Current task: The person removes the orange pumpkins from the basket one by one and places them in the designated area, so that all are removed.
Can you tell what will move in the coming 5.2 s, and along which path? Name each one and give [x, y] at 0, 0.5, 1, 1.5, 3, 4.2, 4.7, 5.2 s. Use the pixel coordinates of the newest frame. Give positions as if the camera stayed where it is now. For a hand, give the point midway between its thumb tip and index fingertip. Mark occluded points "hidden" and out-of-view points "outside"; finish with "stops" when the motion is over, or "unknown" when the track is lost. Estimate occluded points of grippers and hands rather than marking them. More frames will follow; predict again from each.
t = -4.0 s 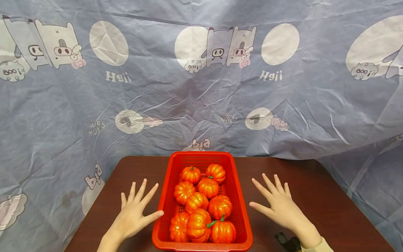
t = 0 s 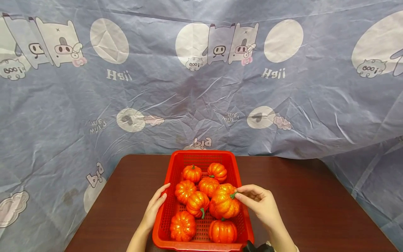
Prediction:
small orange pumpkin: [225, 202] [244, 189] [255, 186] [258, 190] [258, 194] stops
right hand: [242, 194] [260, 184] [269, 180] [271, 183] [274, 183] [243, 160] [211, 168] [199, 180]

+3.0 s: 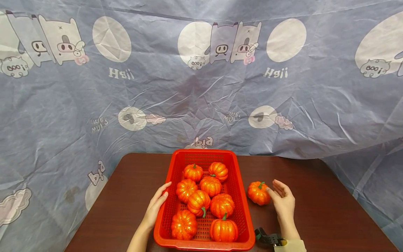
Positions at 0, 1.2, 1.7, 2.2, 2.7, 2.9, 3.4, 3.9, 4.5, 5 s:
small orange pumpkin: [199, 202] [199, 202] [199, 202] [199, 202] [199, 202] [199, 202] [198, 203] [198, 203] [199, 202] [197, 188]
right hand: [275, 183] [245, 160] [213, 168] [200, 179] [198, 189] [198, 191] [199, 197] [200, 202] [204, 202] [204, 185]

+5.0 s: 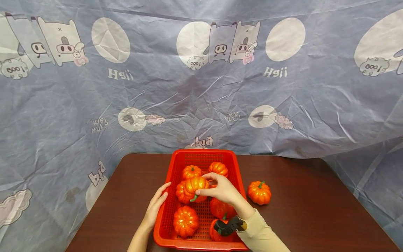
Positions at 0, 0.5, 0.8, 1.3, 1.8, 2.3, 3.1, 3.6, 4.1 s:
small orange pumpkin: [196, 188] [216, 169] [234, 165] [261, 170] [277, 178] [283, 183] [283, 191] stops
right hand: [204, 185] [227, 166] [249, 162] [274, 166] [291, 177] [298, 182] [297, 190] [296, 190] [300, 189]

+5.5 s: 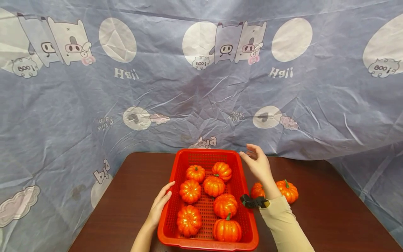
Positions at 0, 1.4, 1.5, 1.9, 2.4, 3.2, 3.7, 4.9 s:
small orange pumpkin: [222, 172] [222, 172] [222, 172] [219, 172] [219, 172] [220, 165] [221, 161] [262, 162]
right hand: [249, 149] [223, 160] [224, 161] [224, 167] [223, 171] [224, 163] [229, 156] [274, 159]

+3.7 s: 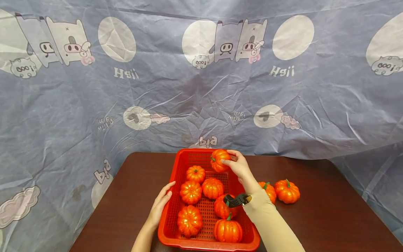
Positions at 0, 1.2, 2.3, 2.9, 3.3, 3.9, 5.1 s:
small orange pumpkin: [221, 161] [263, 162] [306, 178] [315, 191] [313, 194] stops
right hand: [229, 156] [275, 159] [322, 181] [330, 195] [327, 197] [330, 200] [297, 162]

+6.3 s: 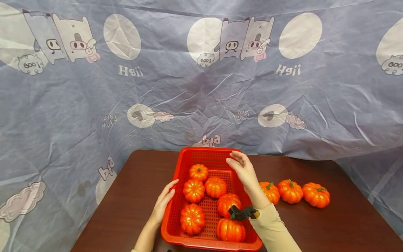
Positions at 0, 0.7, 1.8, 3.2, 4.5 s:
small orange pumpkin: [216, 187] [216, 187] [216, 187] [219, 176] [258, 170]
right hand: [234, 156] [220, 170] [218, 180] [224, 170] [269, 169]

